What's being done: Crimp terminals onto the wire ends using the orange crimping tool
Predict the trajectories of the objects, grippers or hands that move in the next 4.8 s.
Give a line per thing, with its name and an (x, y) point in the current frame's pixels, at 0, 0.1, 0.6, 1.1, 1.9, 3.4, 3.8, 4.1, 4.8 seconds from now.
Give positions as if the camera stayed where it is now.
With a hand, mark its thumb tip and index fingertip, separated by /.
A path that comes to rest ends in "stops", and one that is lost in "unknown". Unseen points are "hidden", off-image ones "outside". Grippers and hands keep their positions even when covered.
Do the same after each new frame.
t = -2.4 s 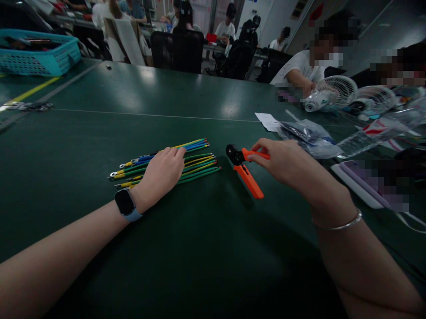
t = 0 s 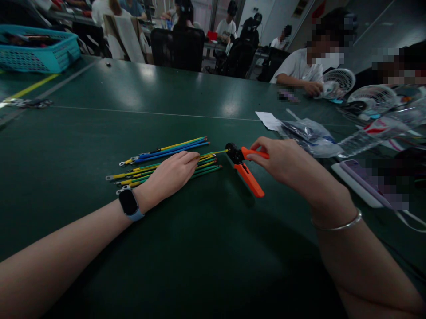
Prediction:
blue wire: hidden hidden hidden hidden hidden (163, 156) (163, 156) (172, 154) (179, 158)
left hand: (198, 167)/(202, 161) (199, 168)/(202, 161) (200, 172)/(203, 165) (200, 172)/(202, 163) (197, 166)/(199, 161) (184, 155)/(181, 160) (185, 155)/(182, 161) (184, 159)/(189, 157) (186, 162)/(198, 158)

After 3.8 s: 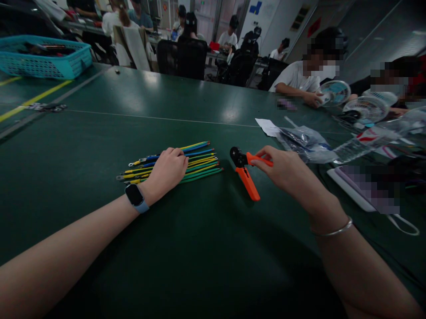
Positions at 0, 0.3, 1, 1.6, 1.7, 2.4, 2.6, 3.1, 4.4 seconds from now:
blue wire: (170, 159) (178, 157) (185, 160) (187, 160) (187, 160) (187, 160) (187, 160) (186, 159) (170, 159)
left hand: (190, 158)/(186, 163) (189, 161)/(194, 160) (191, 164)/(202, 160) (191, 165)/(203, 161) (192, 165)/(203, 161) (194, 166)/(204, 162) (195, 166)/(205, 162) (194, 166)/(204, 162) (180, 158)/(186, 155)

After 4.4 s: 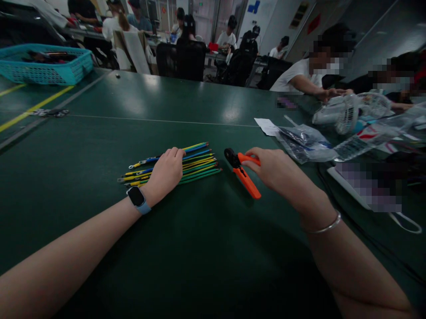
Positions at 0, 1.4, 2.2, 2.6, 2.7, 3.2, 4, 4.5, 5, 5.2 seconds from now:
blue wire: (170, 158) (170, 162) (187, 163) (187, 164) stops
left hand: (179, 159)/(185, 157) (187, 161)/(185, 162) (192, 168)/(199, 165) (194, 170)/(201, 169) (194, 170)/(201, 169) (196, 174)/(202, 171) (198, 174)/(200, 173) (198, 174)/(202, 172) (195, 172)/(202, 169) (194, 171)/(203, 169)

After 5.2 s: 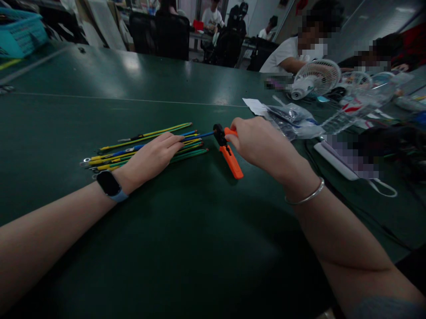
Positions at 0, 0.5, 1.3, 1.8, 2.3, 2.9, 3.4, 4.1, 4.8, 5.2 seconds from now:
blue wire: (167, 144) (165, 143) (146, 143) hidden hidden hidden hidden hidden hidden hidden
yellow-green wire: (146, 137) (146, 137) (146, 137) (146, 137) (145, 138) (148, 136) (151, 142) (155, 140) stops
left hand: (174, 149)/(184, 148) (173, 149)/(186, 149) (157, 139)/(165, 139) (164, 138)/(167, 139) (167, 138)/(167, 142) (167, 138)/(169, 137) (170, 143)/(177, 144) (174, 145)/(180, 144) (174, 146)/(184, 145) (172, 144)/(184, 143)
right hand: (228, 134)/(231, 134) (237, 138)/(234, 138) (228, 136)/(228, 133) (229, 137)/(229, 133) stops

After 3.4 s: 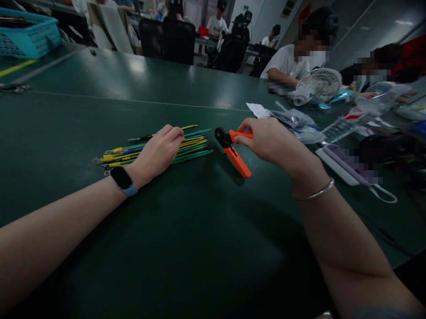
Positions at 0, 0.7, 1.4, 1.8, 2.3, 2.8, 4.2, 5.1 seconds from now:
left hand: (179, 143)/(185, 144) (182, 145)/(187, 144) (183, 147)/(191, 146) (181, 145)/(192, 143) (179, 145)/(189, 147) (178, 146)/(187, 150) stops

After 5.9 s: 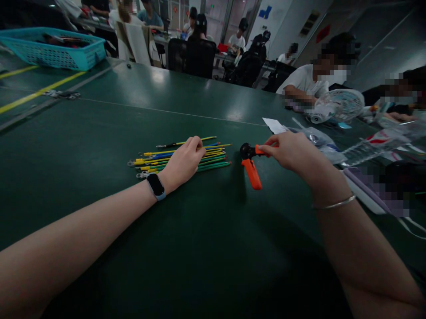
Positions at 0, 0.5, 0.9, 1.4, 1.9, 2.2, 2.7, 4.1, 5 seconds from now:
yellow-green wire: (184, 151) (177, 146) hidden hidden hidden hidden hidden hidden hidden
yellow wire with black sleeve: (187, 142) (187, 142) (187, 142) (188, 142) (194, 137) (202, 147) (205, 151) (203, 150) (205, 153)
left hand: (198, 152)/(202, 156) (188, 145)/(194, 151) (187, 144)/(193, 150) (199, 145)/(192, 148) (197, 144)/(202, 137) (205, 153)/(210, 150) (205, 155)/(212, 152) (202, 154)/(211, 152) (205, 159)/(213, 160)
right hand: (256, 145)/(261, 151) (263, 150)/(264, 151) (261, 151)/(263, 151) (259, 150)/(262, 151) (260, 150)/(264, 151) (260, 149)/(263, 150) (260, 150)/(262, 151) (260, 152)/(260, 151) (256, 154)/(260, 154)

